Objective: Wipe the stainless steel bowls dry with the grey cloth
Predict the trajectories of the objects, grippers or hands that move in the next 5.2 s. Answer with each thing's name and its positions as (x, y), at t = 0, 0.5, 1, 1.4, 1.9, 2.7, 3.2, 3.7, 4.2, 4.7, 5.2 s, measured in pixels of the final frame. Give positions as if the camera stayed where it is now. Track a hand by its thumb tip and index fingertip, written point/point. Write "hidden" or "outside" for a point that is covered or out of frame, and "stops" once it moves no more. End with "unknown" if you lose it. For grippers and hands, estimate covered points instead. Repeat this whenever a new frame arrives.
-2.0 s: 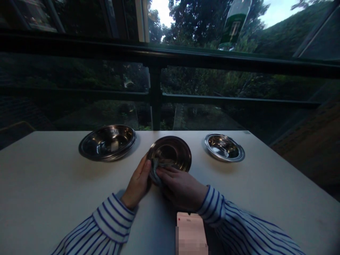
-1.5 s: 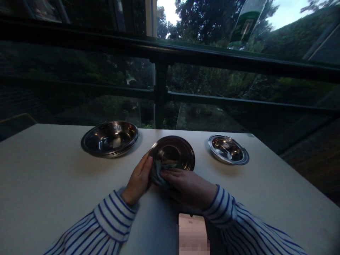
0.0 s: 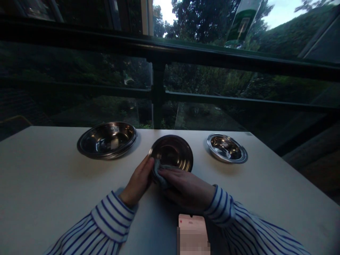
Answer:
grey cloth: (160, 172) (157, 171) (159, 174) (173, 174) (171, 173) (160, 170) (161, 173) (158, 172) (157, 171) (156, 172) (158, 166)
right hand: (167, 193)/(156, 176) (165, 192)/(155, 176) (161, 196)/(156, 177) (174, 193)/(169, 184) (173, 190)/(167, 184) (168, 190)/(159, 178) (169, 192)/(160, 178) (166, 193)/(157, 177) (164, 193)/(154, 174) (165, 194)/(155, 177) (157, 183)/(152, 167)

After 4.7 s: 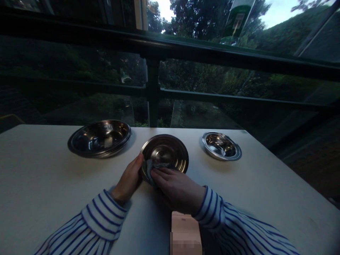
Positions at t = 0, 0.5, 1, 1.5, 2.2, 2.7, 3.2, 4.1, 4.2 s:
grey cloth: (151, 171) (153, 164) (160, 173) (152, 170) (151, 173) stops
right hand: (160, 192)/(150, 175) (151, 181)/(146, 165) (168, 188)/(158, 181) (157, 191)/(147, 174) (161, 197)/(147, 180) (161, 194)/(151, 184) (154, 198)/(143, 177) (158, 201)/(145, 180) (158, 200)/(146, 180)

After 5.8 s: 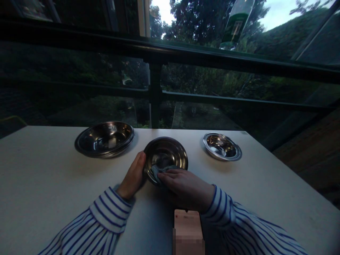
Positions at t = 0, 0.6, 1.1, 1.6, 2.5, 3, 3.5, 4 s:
grey cloth: (159, 172) (165, 175) (153, 175) (155, 175) (165, 176) (170, 174) (173, 170) (171, 174)
left hand: (145, 152)/(154, 149) (142, 151)/(156, 155) stops
right hand: (169, 192)/(157, 181) (169, 194)/(164, 185) (156, 196)/(149, 181) (156, 195)/(148, 178) (169, 195)/(170, 191) (171, 194)/(171, 190) (175, 192)/(173, 189) (174, 196)/(167, 190)

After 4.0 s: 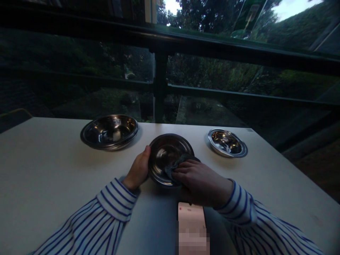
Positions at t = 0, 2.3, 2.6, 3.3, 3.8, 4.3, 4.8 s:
grey cloth: (175, 168) (174, 165) (156, 168) (154, 168) (157, 169) stops
right hand: (178, 189)/(171, 183) (176, 185)/(172, 180) (164, 191)/(156, 175) (160, 193)/(152, 173) (165, 187)/(157, 178) (166, 188)/(159, 179) (168, 192)/(161, 180)

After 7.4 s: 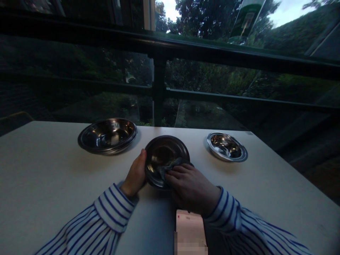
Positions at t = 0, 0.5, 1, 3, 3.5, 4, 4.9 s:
grey cloth: (169, 169) (159, 173) (156, 174) (167, 174) (168, 174) (160, 169) (154, 173)
right hand: (171, 191)/(164, 182) (164, 196)/(155, 180) (168, 199)/(154, 179) (175, 198)/(161, 187) (176, 195)/(161, 186) (168, 189)/(156, 174) (162, 196)/(152, 181)

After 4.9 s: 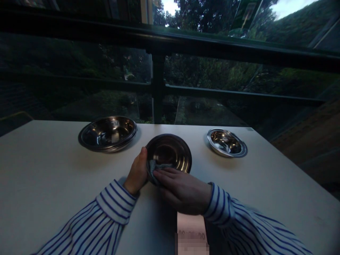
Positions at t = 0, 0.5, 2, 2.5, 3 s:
grey cloth: (155, 170) (168, 170) (169, 173) (179, 163) (178, 161)
right hand: (163, 191)/(153, 177) (172, 187)/(167, 182) (179, 187)/(165, 178) (182, 153)/(171, 148) (179, 166)/(172, 157)

